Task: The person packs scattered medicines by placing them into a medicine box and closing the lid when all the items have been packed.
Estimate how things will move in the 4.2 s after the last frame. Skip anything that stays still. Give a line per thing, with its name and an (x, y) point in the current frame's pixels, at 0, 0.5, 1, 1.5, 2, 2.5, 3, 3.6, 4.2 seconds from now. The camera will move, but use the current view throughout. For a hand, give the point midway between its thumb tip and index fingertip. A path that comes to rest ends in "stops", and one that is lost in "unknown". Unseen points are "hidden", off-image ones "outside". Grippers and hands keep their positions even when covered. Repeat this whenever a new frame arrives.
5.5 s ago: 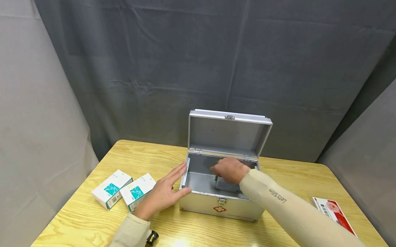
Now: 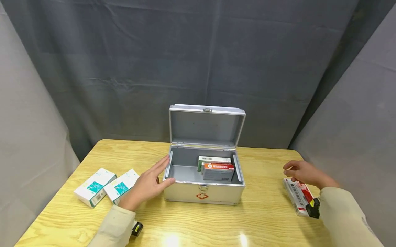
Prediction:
red and white medicine carton: (300, 196) (300, 196) (299, 196) (300, 196) (298, 196) (298, 194) (292, 190) (288, 191) (285, 191)
right hand: (286, 170) (298, 172) (306, 191) (307, 191) (306, 191) (305, 189) (299, 183) (294, 181) (292, 181)

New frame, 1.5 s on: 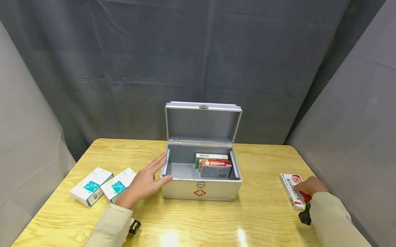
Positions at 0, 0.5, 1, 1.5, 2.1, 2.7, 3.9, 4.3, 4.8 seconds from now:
red and white medicine carton: (296, 190) (294, 190) (294, 189) (288, 185) (284, 186) (281, 185) (280, 180) (271, 174) (259, 166)
right hand: (302, 186) (302, 186) (300, 183) (295, 178) (290, 176) (288, 177) (289, 169) (282, 164) (270, 159)

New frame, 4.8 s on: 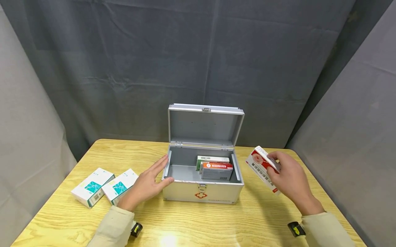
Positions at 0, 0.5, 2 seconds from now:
red and white medicine carton: (264, 169) (251, 165) (216, 165)
right hand: (272, 162) (260, 162) (222, 158)

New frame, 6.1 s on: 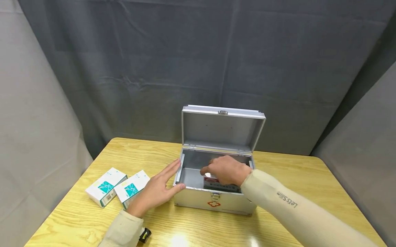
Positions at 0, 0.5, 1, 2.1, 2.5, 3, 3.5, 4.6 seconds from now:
red and white medicine carton: (222, 183) (222, 183) (223, 184) (224, 183) (225, 185) (225, 185) (226, 185) (230, 183)
right hand: (215, 174) (211, 176) (215, 176) (216, 177) (217, 178) (219, 178) (217, 177) (239, 169)

